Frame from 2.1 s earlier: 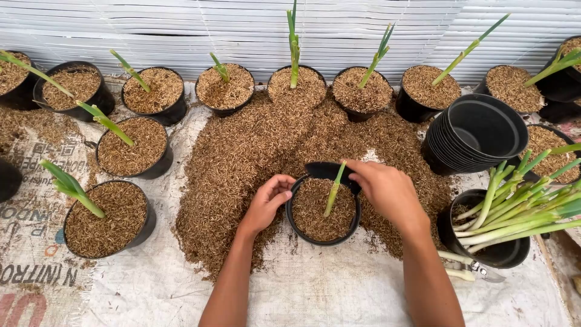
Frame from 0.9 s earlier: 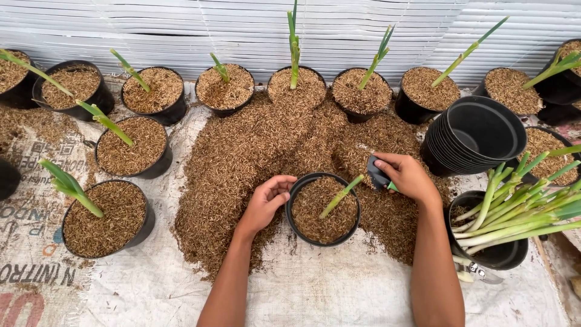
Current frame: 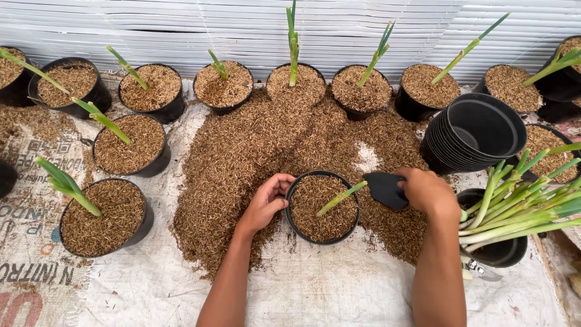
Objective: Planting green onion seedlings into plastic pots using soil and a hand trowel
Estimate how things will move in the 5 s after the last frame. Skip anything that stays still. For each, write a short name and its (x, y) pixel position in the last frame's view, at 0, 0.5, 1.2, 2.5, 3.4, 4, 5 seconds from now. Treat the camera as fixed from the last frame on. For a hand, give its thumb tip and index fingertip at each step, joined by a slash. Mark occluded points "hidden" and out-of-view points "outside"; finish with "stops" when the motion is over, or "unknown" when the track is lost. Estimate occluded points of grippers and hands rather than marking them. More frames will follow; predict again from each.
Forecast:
black hand trowel with green handle: (399, 193) (370, 175) (379, 169) (372, 182) (380, 159) (375, 153) (365, 151)
right hand: (403, 183)/(395, 177) (368, 170)/(362, 162) (384, 163)/(377, 152) (368, 167)/(363, 159) (388, 159)/(385, 156) (380, 160)/(379, 152) (369, 157)/(365, 152)

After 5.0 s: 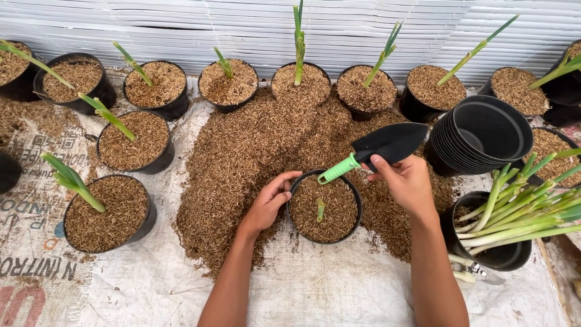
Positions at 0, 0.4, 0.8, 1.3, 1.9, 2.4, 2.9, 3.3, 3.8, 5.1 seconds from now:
black hand trowel with green handle: (370, 152) (365, 154) (342, 166) (358, 155) (375, 151) (374, 161) (375, 150) (365, 151) (354, 158) (360, 153)
right hand: (374, 157)/(370, 153) (366, 159)/(363, 153) (345, 171)/(340, 164) (363, 158)/(361, 153) (382, 153)/(379, 148) (382, 160)/(377, 155) (383, 150)/(380, 146) (374, 153)/(370, 151) (363, 157)/(359, 151) (371, 153)/(369, 149)

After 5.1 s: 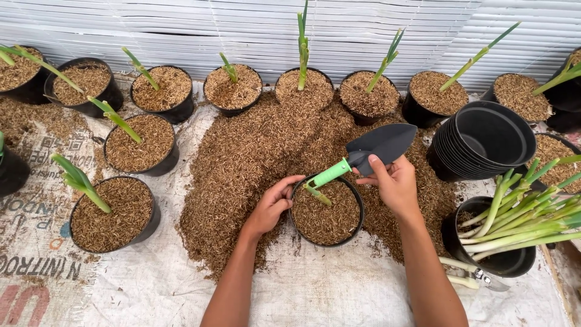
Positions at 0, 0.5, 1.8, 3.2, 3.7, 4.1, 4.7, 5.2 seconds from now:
black hand trowel with green handle: (362, 156) (364, 159) (358, 156) (355, 162) (348, 163) (343, 170) (354, 167) (347, 169)
right hand: (373, 157)/(371, 152) (378, 155)/(374, 152) (375, 155)/(371, 153) (368, 158)/(363, 157) (363, 159)/(359, 158) (354, 165)/(350, 166) (366, 158)/(361, 159) (357, 163)/(352, 163)

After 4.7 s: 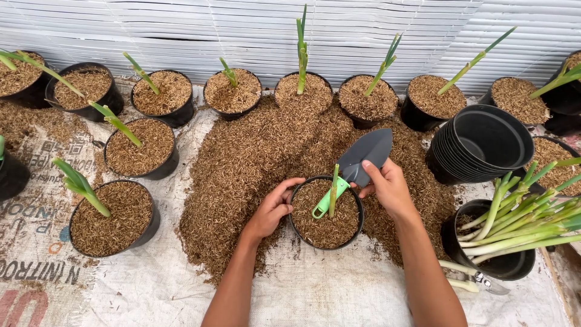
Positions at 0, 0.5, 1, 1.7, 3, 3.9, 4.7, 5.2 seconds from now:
black hand trowel with green handle: (353, 170) (345, 172) (349, 163) (368, 162) (350, 163) (361, 166) (351, 167) (351, 166)
right hand: (365, 162)/(360, 162) (356, 166)/(351, 166) (364, 161)/(358, 162) (382, 157)/(378, 158) (367, 160)/(361, 160) (376, 158)/(370, 160) (364, 161)/(360, 161) (364, 160)/(359, 160)

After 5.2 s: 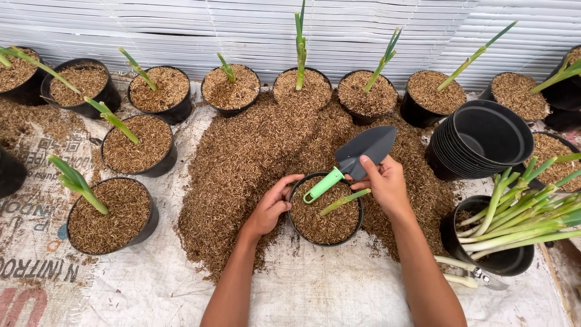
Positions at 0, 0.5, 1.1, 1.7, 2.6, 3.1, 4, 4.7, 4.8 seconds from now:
black hand trowel with green handle: (350, 163) (352, 166) (346, 163) (344, 167) (356, 161) (356, 160) (343, 165) (394, 153) (390, 154)
right hand: (363, 157)/(359, 157) (366, 158)/(360, 159) (358, 159)/(354, 159) (356, 162)/(352, 163) (370, 155)/(365, 156) (373, 154)/(368, 154) (358, 159)/(353, 159) (395, 147)/(396, 136) (389, 152)/(387, 139)

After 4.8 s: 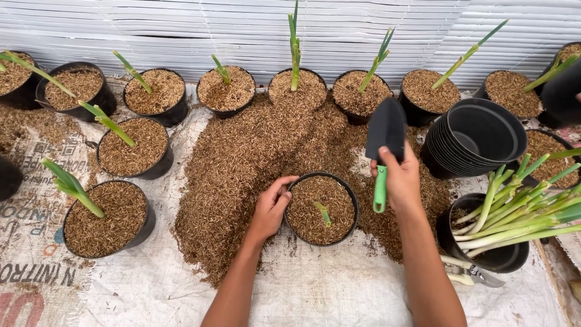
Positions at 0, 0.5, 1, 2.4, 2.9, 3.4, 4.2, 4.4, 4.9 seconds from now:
black hand trowel with green handle: (385, 153) (329, 135) (338, 129) (327, 189) (338, 182) (368, 217) (393, 172) (407, 180) (390, 176)
black plastic pot with green onion seedling: (320, 210) (312, 222) (311, 223) (308, 230) (307, 232) (305, 232) (318, 216) stops
left hand: (288, 198)/(298, 181) (280, 204)/(293, 192) (280, 205)/(292, 192) (279, 209)/(293, 197) (279, 210)/(292, 197) (278, 209)/(293, 197) (285, 202)/(294, 186) (281, 205)/(292, 188) (286, 197)/(293, 184)
right hand: (383, 151)/(382, 138) (334, 136)/(318, 129) (330, 130)/(323, 133) (334, 194)/(323, 191) (340, 187)/(334, 182) (376, 213)/(361, 211) (398, 172)/(389, 159) (421, 185)/(413, 166) (398, 172)/(397, 164)

